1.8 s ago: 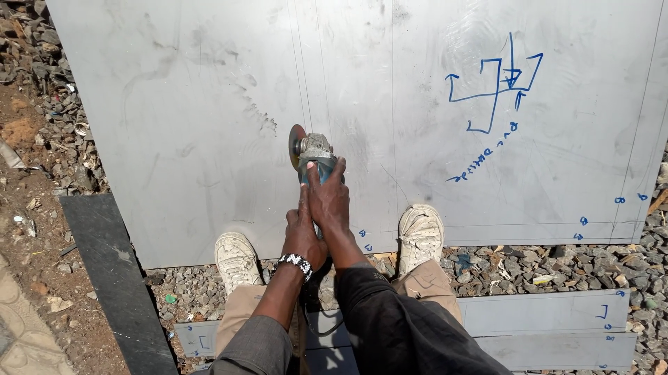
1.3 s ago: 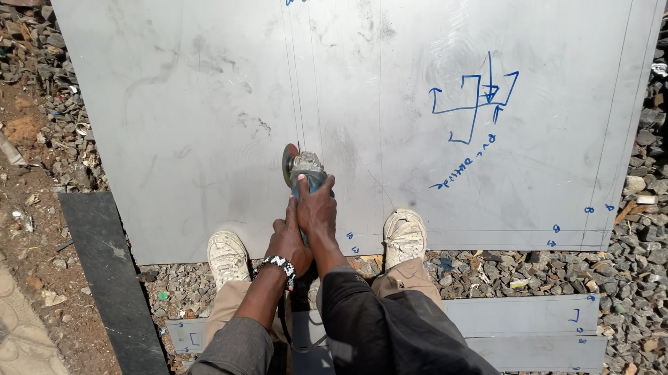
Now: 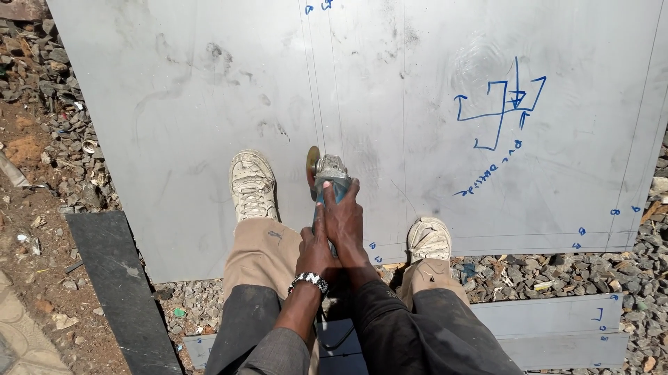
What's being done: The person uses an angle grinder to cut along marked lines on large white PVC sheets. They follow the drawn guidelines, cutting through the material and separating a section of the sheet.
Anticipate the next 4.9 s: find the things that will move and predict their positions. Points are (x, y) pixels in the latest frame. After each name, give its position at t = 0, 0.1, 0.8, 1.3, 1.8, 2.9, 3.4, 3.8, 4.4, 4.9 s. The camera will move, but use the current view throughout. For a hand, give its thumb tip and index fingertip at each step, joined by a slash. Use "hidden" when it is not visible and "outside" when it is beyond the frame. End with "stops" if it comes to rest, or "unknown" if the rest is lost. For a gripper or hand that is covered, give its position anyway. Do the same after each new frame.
blue and gray corded angle grinder: (331, 193) (331, 192) (328, 189) (324, 181) (325, 178) (313, 158) (322, 165) (326, 158) (324, 150) (326, 151)
left hand: (339, 258)/(317, 205) (336, 257)/(316, 202) (332, 253)/(314, 200) (326, 246)/(309, 193) (328, 241)/(310, 188) (313, 225)/(299, 170) (326, 226)/(306, 174) (333, 225)/(312, 172) (336, 220)/(309, 164) (336, 222)/(312, 170)
right hand: (328, 183)/(352, 181) (329, 182)/(352, 180) (324, 178)/(350, 174) (320, 170)/(347, 165) (320, 166)/(348, 160) (308, 142)/(340, 144) (318, 155)/(348, 160) (321, 149)/(352, 147) (319, 135)/(348, 136) (319, 132)/(348, 132)

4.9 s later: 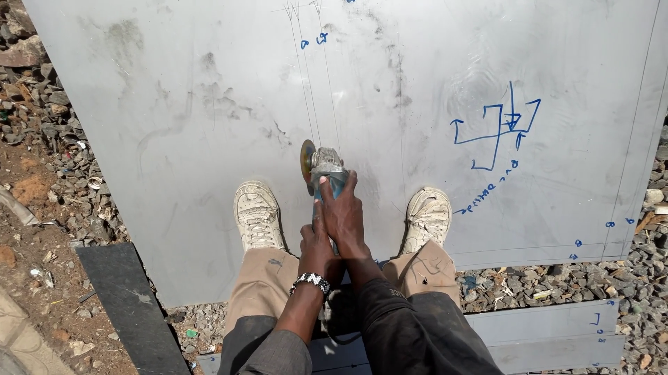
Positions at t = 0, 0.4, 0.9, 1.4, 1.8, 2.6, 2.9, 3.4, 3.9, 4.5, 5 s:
blue and gray corded angle grinder: (328, 187) (322, 182) (323, 176) (325, 174) (325, 171) (326, 169) (321, 162) (321, 160) (320, 153) (330, 157) (275, 41)
left hand: (340, 254)/(315, 204) (340, 248)/(309, 196) (342, 242)/(310, 190) (338, 241)/(311, 188) (335, 240)/(312, 185) (338, 234)/(313, 184) (332, 231)/(309, 176) (330, 228)/(309, 174) (329, 222)/(307, 168) (350, 297)/(348, 328) (66, 62)/(90, 63)
right hand: (320, 173)/(348, 167) (318, 168)/(347, 160) (319, 165)/(346, 159) (320, 163)/(347, 157) (321, 160)/(347, 155) (324, 159)/(349, 154) (317, 152)/(345, 145) (317, 148)/(344, 143) (314, 142)/(343, 137) (347, 105)/(335, 127) outside/(292, 8)

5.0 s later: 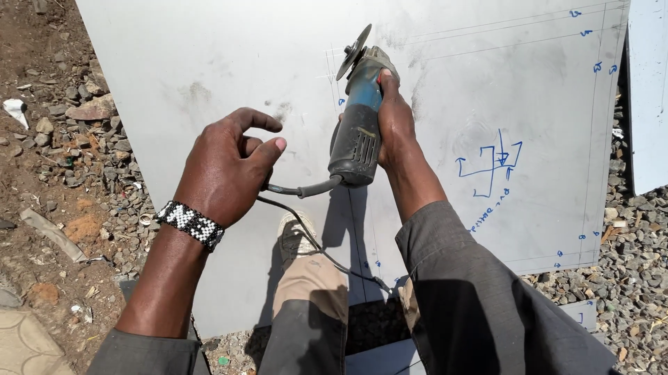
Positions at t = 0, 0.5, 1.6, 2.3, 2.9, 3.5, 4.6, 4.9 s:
blue and gray corded angle grinder: (361, 112) (361, 194) (365, 176) (365, 174) (364, 169) (363, 165) (361, 161) (360, 154)
left hand: (279, 142)/(281, 140) (363, 212)/(344, 210) (362, 206)/(353, 183) (362, 203)/(353, 180) (363, 197)/(354, 174) (360, 196)/(351, 172) (358, 190)/(349, 169) (358, 186)/(348, 163)
right hand: (387, 70)/(370, 89) (358, 171)/(380, 174) (364, 163)/(380, 161) (364, 158)/(381, 157) (363, 155)/(380, 152) (362, 151)/(379, 148) (362, 145)/(379, 143) (361, 141)/(378, 140)

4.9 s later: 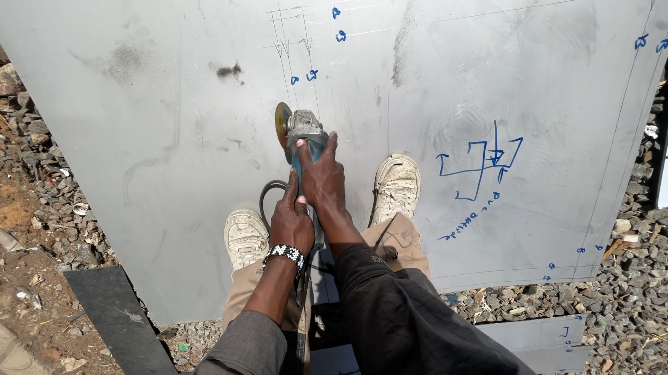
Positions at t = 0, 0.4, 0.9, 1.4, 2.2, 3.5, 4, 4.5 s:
blue and gray corded angle grinder: (306, 159) (306, 159) (301, 151) (302, 148) (298, 135) (299, 131) (298, 126) (296, 116)
left hand: (300, 200)/(292, 170) (299, 197)/(293, 167) (295, 190)/(287, 159) (297, 187)/(289, 156) (291, 177)/(283, 146) (292, 173)/(285, 141) (291, 168)/(284, 136) (289, 156)/(283, 124)
right hand: (303, 145)/(334, 138) (303, 142)/(333, 136) (299, 133)/(329, 127) (299, 130)/(330, 124) (295, 117)/(326, 112) (296, 112)/(326, 109) (295, 107)/(325, 103) (293, 97)/(324, 94)

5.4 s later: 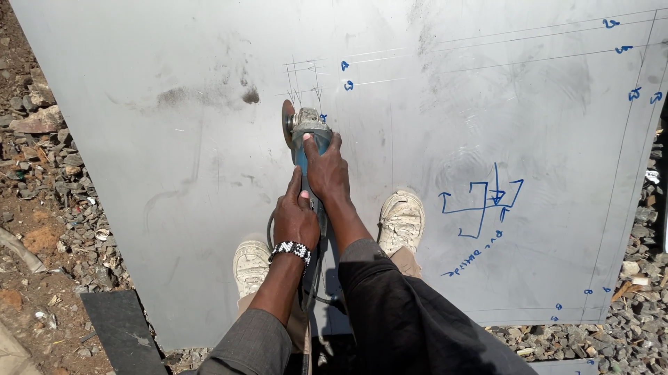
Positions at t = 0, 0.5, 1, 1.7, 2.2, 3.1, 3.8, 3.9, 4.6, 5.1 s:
blue and gray corded angle grinder: (309, 154) (309, 153) (309, 150) (309, 140) (322, 167) (303, 130) (301, 122) (300, 121) (303, 125) (306, 137)
left hand: (301, 195)/(296, 168) (302, 191)/(297, 163) (301, 190)/(297, 162) (301, 182)/(295, 154) (341, 213)/(311, 178) (313, 186)/(287, 134) (317, 186)/(282, 134) (320, 187)/(285, 134) (318, 192)/(287, 139) (322, 198)/(291, 146)
right hand: (308, 134)/(335, 135) (306, 134)/(333, 134) (307, 132)/(333, 131) (305, 122)/(333, 121) (319, 144)/(340, 151) (299, 105)/(329, 115) (293, 98)/(324, 104) (293, 97)/(324, 104) (298, 101)/(335, 104) (300, 113)/(334, 116)

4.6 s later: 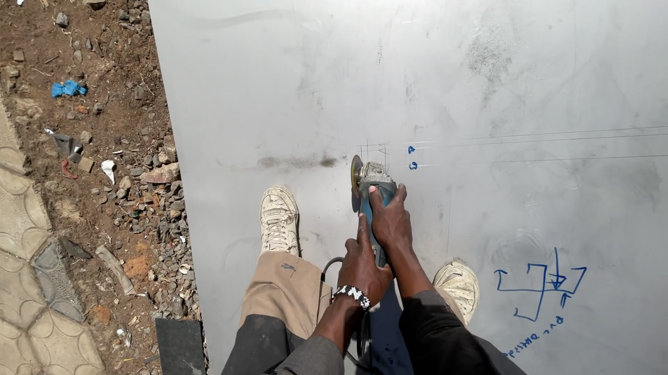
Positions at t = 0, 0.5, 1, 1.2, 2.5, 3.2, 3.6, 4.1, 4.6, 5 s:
blue and gray corded angle grinder: (374, 206) (374, 215) (372, 199) (371, 199) (373, 193) (372, 193) (372, 191) (381, 231) (450, 351) outside
left hand: (383, 268)/(359, 217) (386, 273)/(362, 223) (380, 256)/(359, 207) (379, 256)/(358, 207) (379, 251)/(361, 203) (379, 250)/(362, 203) (379, 247)/(360, 201) (400, 280)/(372, 235) outside/(424, 344) outside
right hand: (372, 188)/(400, 187) (372, 196)/(397, 195) (370, 182)/(389, 187) (370, 178)/(390, 186) (371, 173)/(394, 178) (372, 175)/(395, 177) (371, 172)/(393, 173) (375, 223)/(399, 211) outside outside

